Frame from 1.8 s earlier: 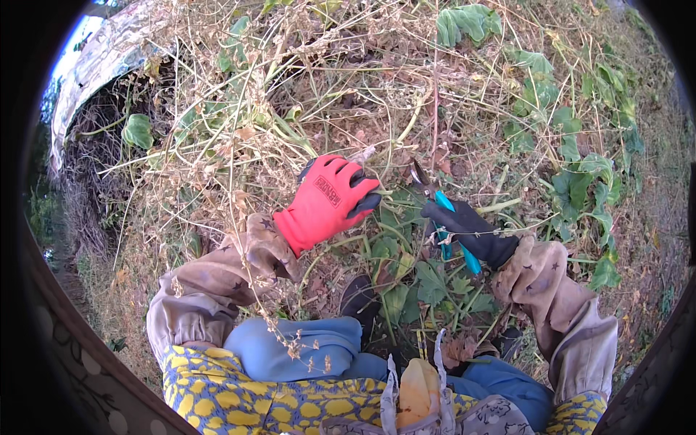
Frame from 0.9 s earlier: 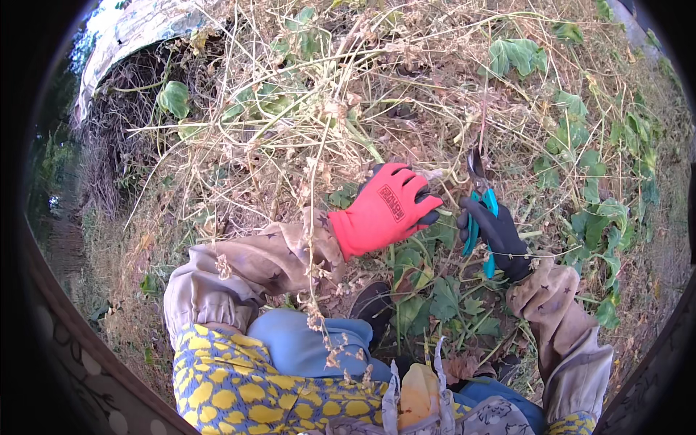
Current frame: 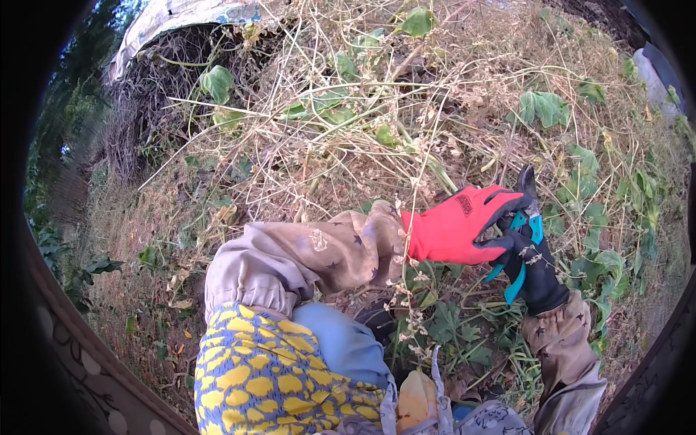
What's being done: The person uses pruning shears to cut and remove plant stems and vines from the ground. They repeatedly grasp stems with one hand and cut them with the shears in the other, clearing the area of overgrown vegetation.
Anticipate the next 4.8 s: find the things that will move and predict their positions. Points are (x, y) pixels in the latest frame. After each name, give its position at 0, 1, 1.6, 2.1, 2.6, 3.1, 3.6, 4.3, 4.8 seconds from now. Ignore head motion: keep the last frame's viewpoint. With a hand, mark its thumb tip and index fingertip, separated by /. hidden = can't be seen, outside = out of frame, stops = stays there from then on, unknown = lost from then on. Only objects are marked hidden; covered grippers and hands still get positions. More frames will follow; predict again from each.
teal-handled pruning shears: (529, 217) (602, 334) (627, 346) (580, 340) (578, 333) (561, 321) (579, 316) (553, 311) (568, 305)
branching green vine with leaves: (397, 136) (473, 210) (538, 268) (528, 267) (524, 263) (525, 270) (525, 245) (535, 256) (517, 248)
left hand: (499, 242)/(522, 192) (392, 94)/(396, 73) (532, 272)/(546, 258) (523, 273)/(538, 262) (522, 275)/(533, 258) (527, 289)/(545, 273) (526, 257)/(535, 235) (548, 277)/(532, 276) (519, 268)/(519, 258)
right hand: (516, 235)/(505, 217) (581, 352)/(581, 337) (620, 346)/(615, 339) (585, 340)/(565, 346) (578, 332)/(558, 344) (564, 320)/(539, 333) (581, 316)/(561, 330) (545, 314)/(548, 318) (561, 306)/(551, 317)

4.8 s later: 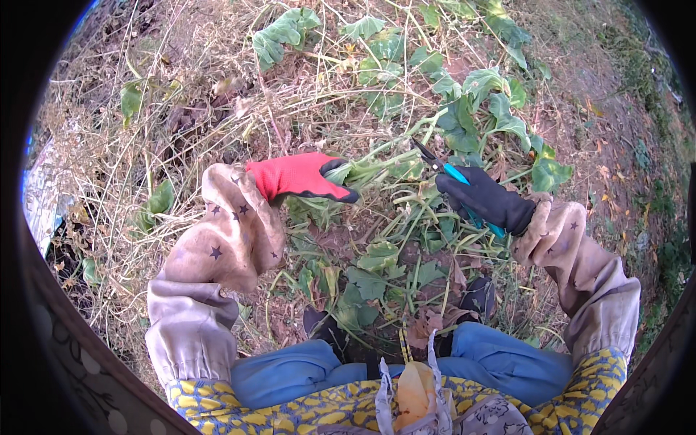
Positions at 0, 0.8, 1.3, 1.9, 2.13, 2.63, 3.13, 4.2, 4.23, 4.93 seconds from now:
teal-handled pruning shears: (448, 172) (420, 201) (405, 207) (445, 202) (426, 193) (414, 196) (400, 198) (378, 201) (378, 201) (363, 185)
branching green vine with leaves: (346, 174) (347, 196) (381, 263) (375, 266) stops
long dry weed stalks: hidden hidden hidden (194, 215) (194, 215) (194, 215) (204, 197) (209, 197) (208, 198) (167, 219)
left hand: (353, 194)/(354, 181) (362, 200)/(357, 205) (395, 291)/(395, 268) (353, 229)/(350, 194) (328, 223)/(322, 187) (167, 221)/(136, 207) (223, 242)/(208, 242) (226, 233)/(214, 231) (224, 233)/(211, 230) (211, 270)/(199, 254)
right hand: (437, 181)/(444, 197) (418, 218)/(432, 218) (413, 221)/(422, 201) (455, 217)/(465, 201) (427, 211)/(439, 194) (417, 211)/(426, 190) (407, 214)/(413, 191) (378, 218)/(378, 199) (378, 218)/(378, 198) (371, 205)/(374, 185)

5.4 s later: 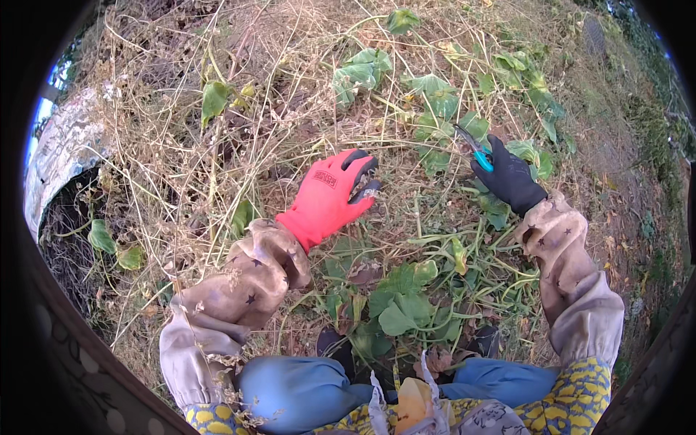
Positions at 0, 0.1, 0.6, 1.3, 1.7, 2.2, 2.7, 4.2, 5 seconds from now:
teal-handled pruning shears: (478, 154) (493, 163) (455, 237) (527, 215) (560, 193) (497, 192) (563, 274) (502, 167) (537, 198)
thin pale vine stem: hidden hidden (425, 164) (416, 186) (414, 184) (404, 184) (423, 188) (412, 191) (435, 162)
cluster of wilted green leaves: (522, 161) (522, 161) (522, 161) (522, 161) (522, 161) (516, 162) (560, 261) (576, 248) (576, 248)
thick green vine with broad leaf: hidden hidden (465, 99) (465, 99) (465, 99) (465, 99) (465, 99) (477, 124) (509, 159)
left hand: (368, 192)/(370, 157) (384, 178)/(383, 142) (411, 164)/(396, 143) (383, 198)/(374, 181) (376, 193)/(370, 174) (363, 194)/(363, 183) (377, 197)/(372, 184) (373, 202)/(366, 187) (406, 157)/(400, 130)
right hand: (473, 166)/(488, 146) (488, 176)/(502, 169) (448, 251)/(452, 245) (519, 225)/(523, 220) (551, 195)/(552, 205) (496, 198)/(499, 180) (561, 280)/(563, 280) (504, 174)/(510, 167) (532, 216)/(531, 210)

